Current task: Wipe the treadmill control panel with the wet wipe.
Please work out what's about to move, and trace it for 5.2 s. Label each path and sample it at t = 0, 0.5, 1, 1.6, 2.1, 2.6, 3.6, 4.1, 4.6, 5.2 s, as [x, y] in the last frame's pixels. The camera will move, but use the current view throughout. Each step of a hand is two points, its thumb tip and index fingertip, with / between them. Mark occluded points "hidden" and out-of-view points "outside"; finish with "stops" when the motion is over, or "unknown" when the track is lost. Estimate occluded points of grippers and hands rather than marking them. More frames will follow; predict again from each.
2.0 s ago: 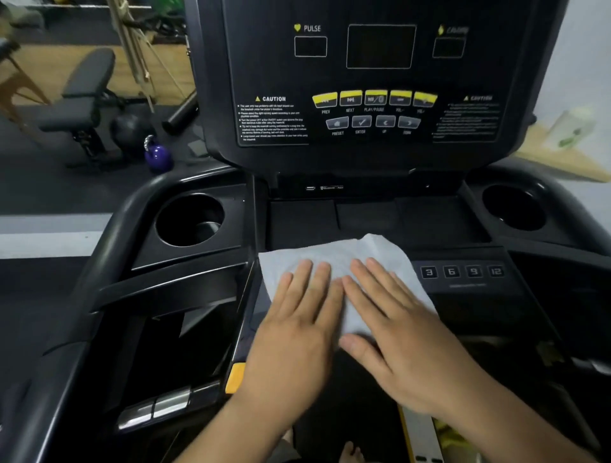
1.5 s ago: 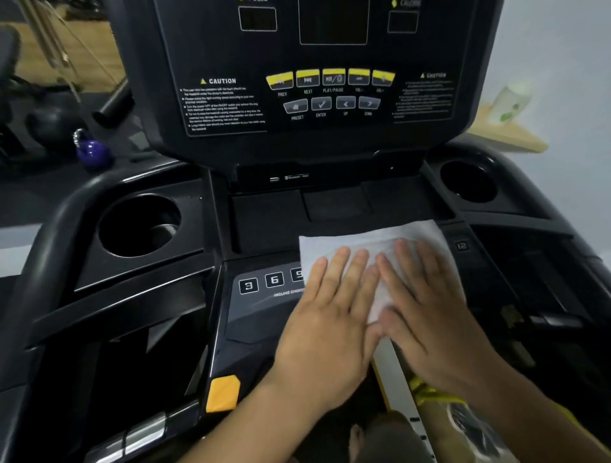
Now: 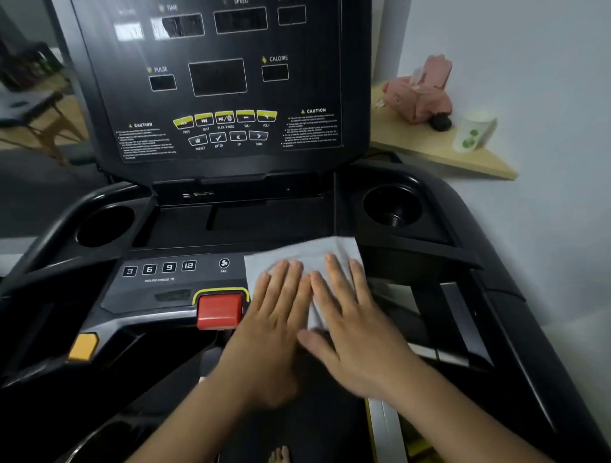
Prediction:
white wet wipe: [305, 279] [303, 277] [297, 272] [297, 285] [293, 270] [277, 271] [281, 283] [306, 297] [300, 301] [308, 280]
left hand: [307, 357]/[306, 277] [301, 355]/[302, 273] [301, 308]/[300, 257] [291, 313]/[300, 278] [282, 281]/[290, 262] [268, 287]/[275, 264] [273, 306]/[278, 272] [312, 342]/[312, 293] [314, 343]/[307, 290] [305, 291]/[311, 277]
right hand: [298, 333]/[316, 271] [298, 330]/[313, 267] [315, 298]/[309, 258] [307, 329]/[309, 276] [302, 285]/[304, 249] [287, 291]/[283, 253] [299, 299]/[293, 263] [326, 312]/[326, 269] [322, 333]/[319, 283] [322, 301]/[316, 282]

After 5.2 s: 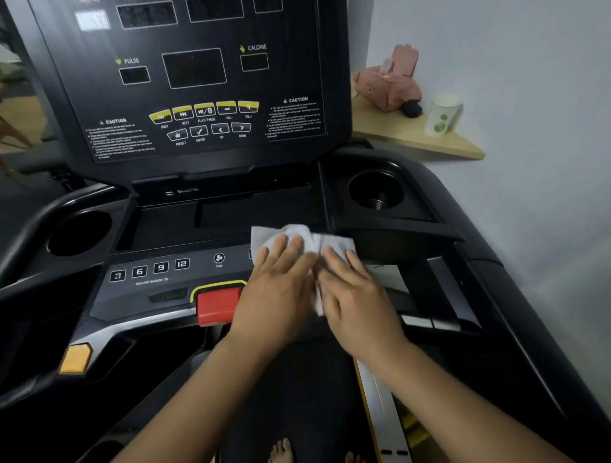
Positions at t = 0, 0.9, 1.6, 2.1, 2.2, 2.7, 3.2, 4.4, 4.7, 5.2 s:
white wet wipe: [305, 265] [308, 292] [316, 247] [313, 254] [306, 259] [255, 269] [206, 288] [124, 286] [121, 312] [136, 302]
left hand: [304, 276]/[307, 263] [295, 308]/[295, 282] [330, 278]/[325, 232] [325, 279]/[318, 237] [314, 287]/[308, 248] [256, 297]/[252, 262] [211, 314]/[212, 278] [123, 313]/[130, 279] [100, 338]/[103, 304] [114, 328]/[127, 290]
right hand: [323, 284]/[313, 267] [339, 307]/[329, 284] [326, 257]/[333, 214] [322, 288]/[325, 240] [324, 296]/[328, 255] [264, 327]/[264, 262] [223, 351]/[211, 275] [142, 355]/[119, 278] [146, 392]/[116, 311] [168, 367]/[130, 290]

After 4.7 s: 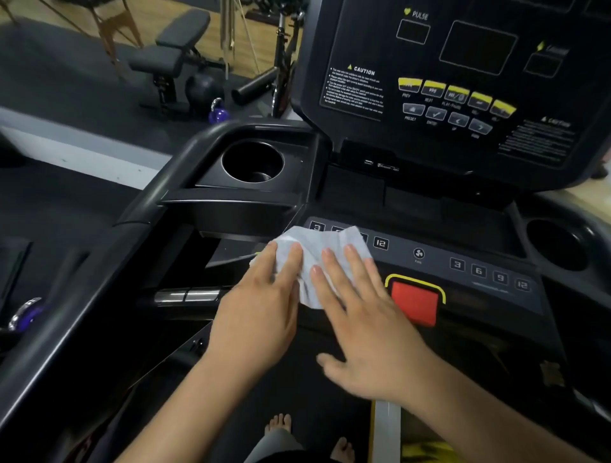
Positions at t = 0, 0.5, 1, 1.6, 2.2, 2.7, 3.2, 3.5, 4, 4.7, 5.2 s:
white wet wipe: [317, 265] [334, 262] [393, 270] [478, 276] [505, 349] [535, 352] [538, 329] [517, 331] [412, 288] [319, 227] [301, 234]
left hand: [294, 282]/[295, 249] [305, 278]/[318, 245] [392, 295]/[379, 255] [483, 313]/[466, 258] [509, 402]/[485, 324] [532, 408]/[505, 331] [530, 375]/[515, 308] [522, 379]/[500, 308] [413, 318]/[374, 272] [308, 222]/[299, 239] [269, 230]/[274, 253]
right hand: [320, 354]/[317, 264] [346, 340]/[344, 251] [391, 324]/[412, 242] [451, 338]/[485, 266] [509, 424]/[522, 344] [529, 416]/[577, 338] [524, 381]/[572, 305] [514, 409]/[531, 321] [422, 370]/[433, 277] [312, 306]/[298, 218] [299, 302]/[277, 221]

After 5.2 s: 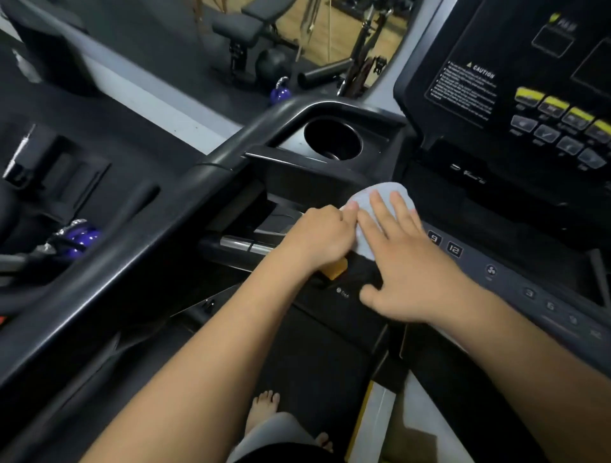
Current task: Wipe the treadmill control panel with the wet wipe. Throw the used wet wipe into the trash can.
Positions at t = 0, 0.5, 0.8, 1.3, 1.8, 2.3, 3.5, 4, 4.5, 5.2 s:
white wet wipe: [378, 218] [381, 243] [404, 235] [424, 235] [474, 260] [538, 330] outside [596, 384] [534, 210] outside
left hand: [347, 206]/[340, 231] [381, 259]/[365, 208] [403, 246]/[396, 202] [423, 250]/[422, 214] [477, 299]/[472, 244] [544, 391]/[528, 311] [591, 409]/outside [590, 394]/[589, 385] [520, 179]/[544, 192] outside
right hand: [360, 283]/[359, 198] [381, 319]/[394, 231] [398, 302]/[418, 221] [408, 301]/[437, 222] [447, 334]/[484, 256] [500, 405]/[550, 325] [594, 408]/outside [574, 419]/[588, 384] [594, 191]/[569, 178] outside

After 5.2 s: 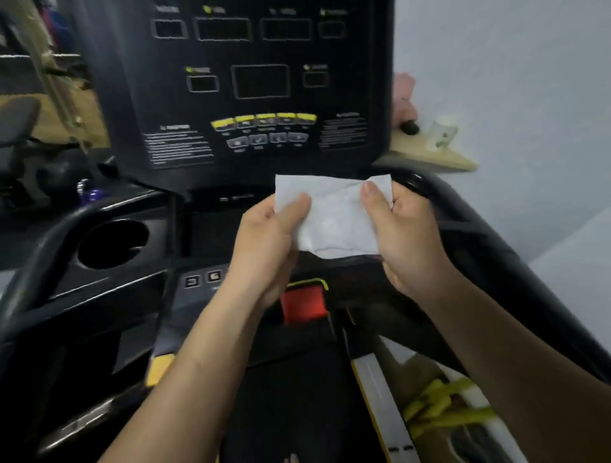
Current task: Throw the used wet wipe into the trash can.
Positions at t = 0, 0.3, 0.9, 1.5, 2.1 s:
white wet wipe: [333, 216] [602, 307] hidden hidden hidden
left hand: [306, 202]/[319, 198] [574, 271]/[582, 272] unknown
right hand: [364, 184]/[349, 193] outside unknown

